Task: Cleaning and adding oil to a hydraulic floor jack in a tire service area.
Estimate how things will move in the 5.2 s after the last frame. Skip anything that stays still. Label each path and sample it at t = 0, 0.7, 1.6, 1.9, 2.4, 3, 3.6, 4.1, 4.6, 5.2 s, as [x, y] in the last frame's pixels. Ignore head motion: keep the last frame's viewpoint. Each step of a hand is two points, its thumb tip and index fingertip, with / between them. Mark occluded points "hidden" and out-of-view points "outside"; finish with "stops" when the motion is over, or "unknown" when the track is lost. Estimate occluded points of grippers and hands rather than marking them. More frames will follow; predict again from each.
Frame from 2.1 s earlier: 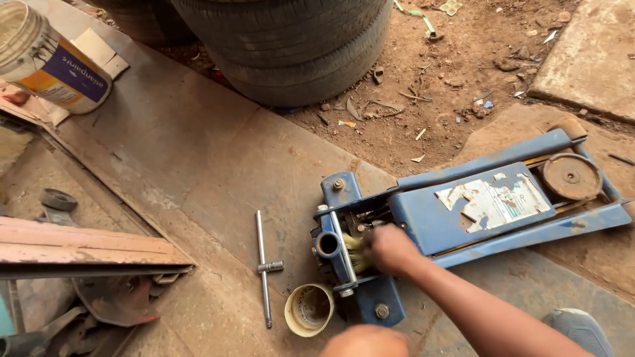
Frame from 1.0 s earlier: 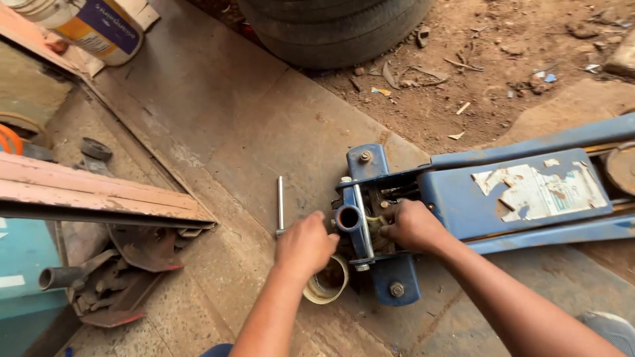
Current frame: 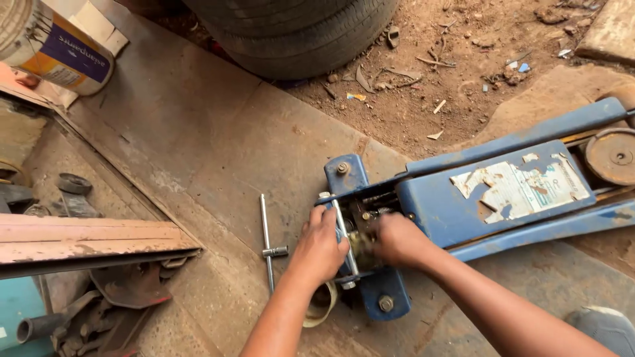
straw-coloured bristle brush: [363, 245] [349, 210] [370, 191] [387, 324] [375, 303] [343, 214] [350, 236] [347, 236] [354, 240] [357, 244]
cream plastic cup: [319, 303] [319, 303] [310, 310] [387, 351] [402, 354] outside outside outside outside outside
left hand: [343, 240]/[330, 206] [339, 236]/[327, 204] [305, 321]/[304, 317] [342, 334]/[329, 326] [358, 344]/[356, 334] outside outside outside outside outside
right hand: [365, 247]/[365, 236] [350, 216]/[356, 213] [387, 194]/[378, 179] [406, 312]/[398, 306] [389, 291]/[376, 281] [348, 213]/[359, 209] [349, 240]/[351, 233] [352, 244]/[354, 236] [360, 248]/[364, 241] [366, 245]/[366, 246]

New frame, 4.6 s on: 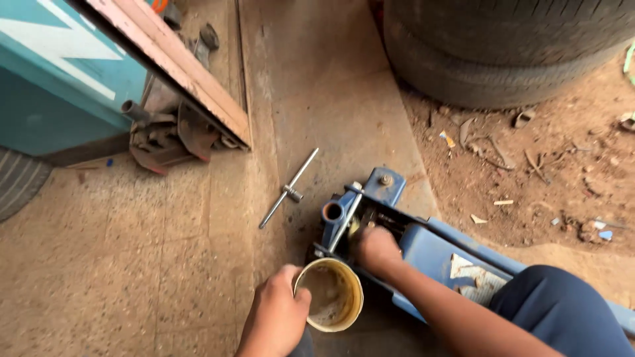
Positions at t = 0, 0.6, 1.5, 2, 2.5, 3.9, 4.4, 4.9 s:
straw-coloured bristle brush: [357, 229] [357, 233] [353, 237] [351, 240] [357, 236] [346, 238] [355, 230] [326, 277]
cream plastic cup: [328, 295] [326, 284] [322, 290] [324, 291] [319, 296] [313, 298] [318, 293] [330, 289]
left hand: [306, 280]/[304, 263] [303, 279]/[301, 266] [299, 280]/[299, 272] [300, 283]/[297, 271] [292, 285]/[289, 277] [293, 281]/[291, 278] [296, 282]/[293, 274] [311, 279]/[310, 272]
right hand: [357, 236]/[363, 236] [362, 237]/[361, 239] [355, 244]/[358, 247] [354, 254]/[351, 252] [368, 250]/[367, 249] [354, 245]/[357, 247] [362, 238]/[367, 240] [345, 298]/[352, 300]

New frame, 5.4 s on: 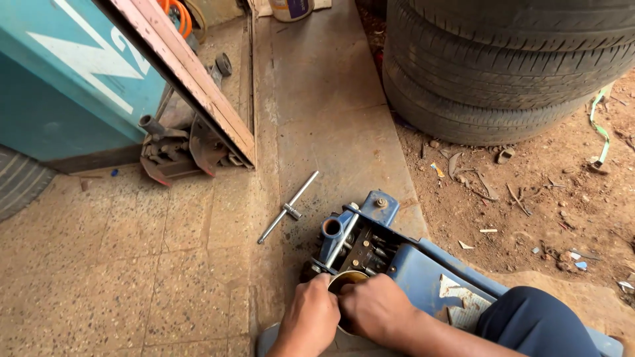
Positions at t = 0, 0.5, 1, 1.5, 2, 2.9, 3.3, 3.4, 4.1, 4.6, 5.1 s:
straw-coloured bristle brush: [362, 268] [381, 252] [369, 236] [375, 225] [376, 222] [360, 243] [350, 257] [362, 243] [368, 242] [368, 244] [388, 238]
cream plastic cup: [347, 296] [342, 295] [342, 297] [341, 295] [344, 297] [337, 297] [339, 296] [337, 300] [338, 296] [333, 302] [304, 292]
left hand: [330, 289]/[329, 283] [319, 288]/[316, 281] [319, 290]/[318, 273] [321, 290]/[319, 274] [321, 293]/[316, 276] [317, 290]/[315, 275] [317, 291]/[313, 276] [316, 291]/[313, 278] [315, 291]/[313, 278] [311, 293]/[308, 280] [282, 285]/[282, 277]
right hand: [352, 316]/[355, 311] [395, 241]/[389, 244] [372, 237]/[377, 238] [369, 230]/[378, 229] [372, 230]/[381, 229] [367, 253]/[357, 246] [366, 258]/[354, 252] [369, 252]/[357, 243] [371, 256]/[366, 252] [373, 256]/[376, 254] [393, 241]/[398, 238]

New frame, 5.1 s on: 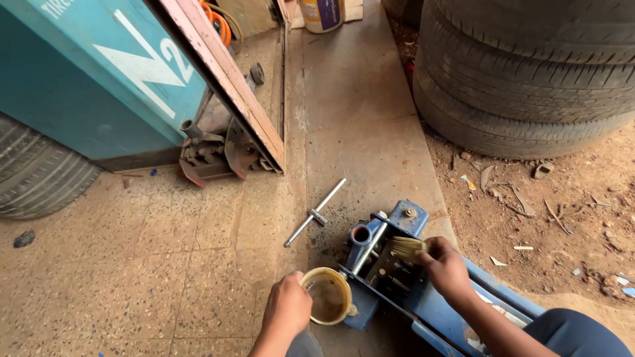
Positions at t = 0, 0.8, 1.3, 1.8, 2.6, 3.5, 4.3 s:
straw-coloured bristle brush: [411, 249] [423, 249] hidden hidden outside outside outside
cream plastic cup: [325, 296] [326, 276] hidden hidden hidden hidden hidden
left hand: [304, 287]/[305, 280] [303, 265]/[283, 264] [82, 144]/[54, 141] unknown
right hand: [416, 252]/[421, 250] [433, 252]/[439, 250] unknown

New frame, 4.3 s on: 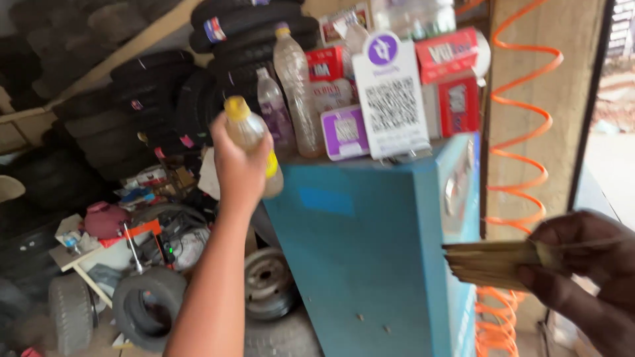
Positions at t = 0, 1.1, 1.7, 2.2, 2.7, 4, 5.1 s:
straw-coloured bristle brush: [501, 265] outside outside outside outside outside outside
plastic bottle with yellow cap and label: [254, 147] outside outside outside outside outside outside
left hand: [271, 138]/[236, 119] outside outside outside outside outside outside
right hand: [530, 279]/[545, 254] outside outside outside outside outside outside

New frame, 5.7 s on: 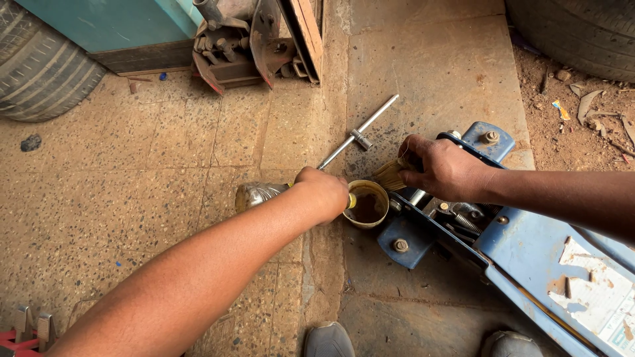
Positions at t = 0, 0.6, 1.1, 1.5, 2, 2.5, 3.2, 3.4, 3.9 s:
straw-coloured bristle brush: [394, 173] [396, 176] [354, 190] hidden hidden hidden hidden hidden hidden
cream plastic cup: [365, 204] [365, 204] [365, 204] [365, 204] [351, 196] [356, 196] stops
plastic bottle with yellow cap and label: [282, 198] [303, 207] [245, 174] [233, 181] [233, 174] stops
left hand: [313, 220]/[332, 186] [312, 224]/[325, 184] [262, 173]/[236, 148] [247, 180]/[211, 168] [343, 216]/[324, 157] [355, 211]/[338, 164] stops
right hand: [405, 178]/[407, 158] [404, 182]/[407, 165] [357, 192]/[369, 197] [348, 200]/[350, 204] [344, 194]/[349, 197] [341, 190]/[349, 188] [342, 197]/[349, 196] [346, 202]/[350, 200] [349, 196]/[355, 197]

